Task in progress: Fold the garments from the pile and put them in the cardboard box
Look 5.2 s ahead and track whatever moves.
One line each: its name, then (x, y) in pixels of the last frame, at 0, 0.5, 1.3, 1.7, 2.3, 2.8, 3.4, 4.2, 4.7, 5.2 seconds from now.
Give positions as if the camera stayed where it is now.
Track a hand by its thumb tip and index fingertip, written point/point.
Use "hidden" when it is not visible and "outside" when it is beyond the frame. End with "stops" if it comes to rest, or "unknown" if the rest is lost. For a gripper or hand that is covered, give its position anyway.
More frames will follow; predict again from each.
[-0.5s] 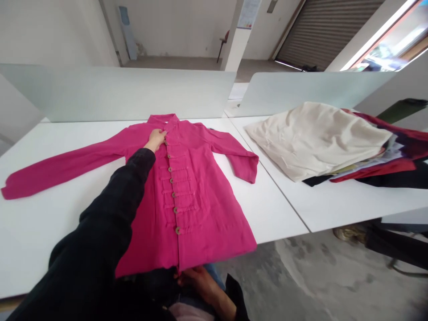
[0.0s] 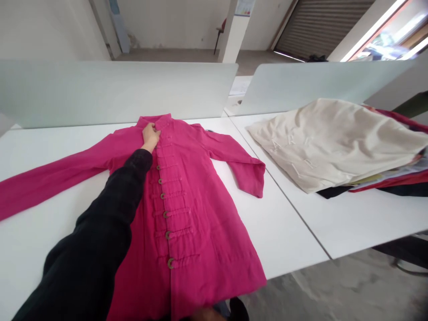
pink button-up shirt: (166, 205) (166, 202) (149, 204) (152, 204) (153, 202) (155, 189) (154, 188) (147, 203) (148, 207) (154, 192)
left hand: (159, 131)/(156, 124) (133, 143)/(131, 134) (121, 152)/(116, 140) (146, 147)/(145, 137) (164, 144)/(162, 141) (163, 116)/(169, 115) (160, 121)/(163, 113) (149, 214)/(151, 190) (138, 182)/(138, 168) (136, 129)/(131, 129)

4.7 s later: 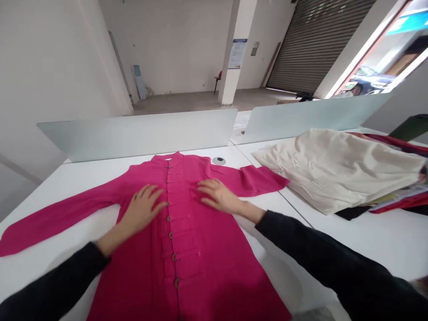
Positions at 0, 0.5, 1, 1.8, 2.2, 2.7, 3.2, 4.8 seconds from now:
pink button-up shirt: (173, 227) (172, 216) (174, 215) (176, 219) (175, 216) (177, 218) (179, 223) (177, 235)
left hand: (164, 203)/(163, 191) (159, 158)/(154, 159) (174, 154)/(176, 152) (199, 162)/(195, 157) (197, 162)/(194, 157) (198, 162)/(194, 157) (216, 184)/(219, 177) (136, 183)/(136, 177)
right hand: (201, 200)/(195, 191) (197, 157)/(197, 158) (227, 161)/(229, 164) (269, 175)/(264, 170) (287, 158)/(294, 162) (294, 174)/(304, 176) (287, 124)/(286, 128) (212, 189)/(208, 186)

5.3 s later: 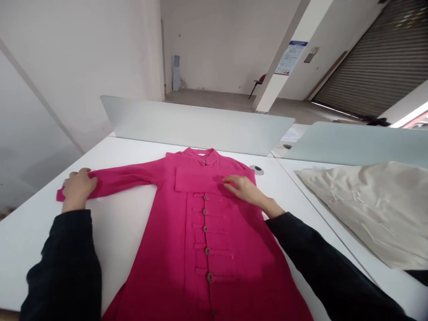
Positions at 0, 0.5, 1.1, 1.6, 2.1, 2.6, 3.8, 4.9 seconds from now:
left hand: (101, 175)/(91, 172) (78, 179)/(69, 169) (243, 151)/(268, 140) (168, 186)/(164, 181) (165, 188)/(171, 185) (163, 191)/(170, 189) (188, 166)/(191, 162) (187, 157)/(188, 157)
right hand: (225, 184)/(221, 183) (219, 193)/(214, 194) (258, 165)/(251, 169) (244, 174)/(242, 169) unknown

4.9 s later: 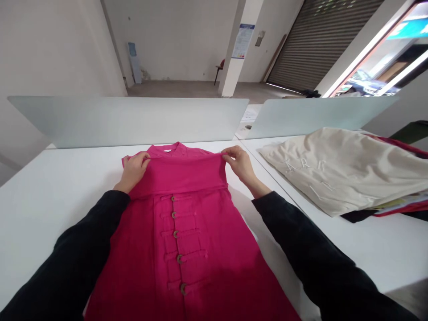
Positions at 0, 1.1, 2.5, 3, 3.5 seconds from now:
pink button-up shirt: (177, 230) (176, 230) (181, 245) (190, 238) (190, 238)
left hand: (148, 159)/(150, 159) (157, 184)/(154, 175) (151, 215)/(147, 197) (143, 258)/(143, 234) outside
right hand: (222, 155)/(220, 154) (217, 168)/(210, 160) (204, 191)/(202, 177) (221, 205)/(217, 192) outside

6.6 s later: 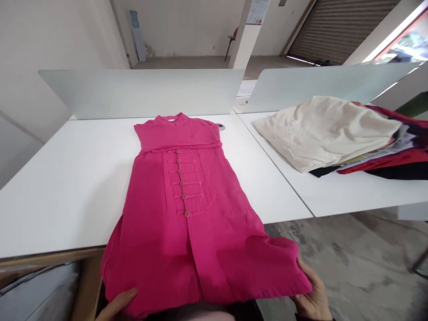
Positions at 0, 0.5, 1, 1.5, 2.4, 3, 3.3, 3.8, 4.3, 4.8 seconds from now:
pink button-up shirt: (186, 205) (187, 203) (188, 199) (180, 156) (180, 152) (179, 151) (180, 151) (182, 154) (185, 158) (184, 159)

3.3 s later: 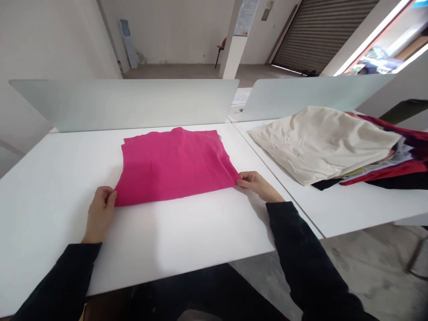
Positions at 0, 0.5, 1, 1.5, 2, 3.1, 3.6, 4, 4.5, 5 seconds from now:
pink button-up shirt: (176, 167) (178, 169) (181, 174) (180, 174) (178, 175) (199, 205) (196, 200) (190, 201) (152, 218) (161, 214)
left hand: (115, 192)/(112, 193) (118, 193)/(116, 189) (121, 200)/(121, 197) (125, 196)/(121, 195) (129, 196)/(123, 191) (136, 227)/(138, 212) (214, 227)/(206, 202) (210, 236)/(206, 210) (164, 244)/(170, 226) (159, 243)/(174, 240)
right hand: (234, 181)/(241, 187) (237, 173)/(238, 180) (240, 175)/(240, 181) (234, 172)/(233, 177) (232, 174)/(230, 173) (263, 212)/(257, 196) (256, 189)/(253, 188) (236, 177)/(232, 174) (135, 208)/(133, 196) (164, 164)/(163, 159)

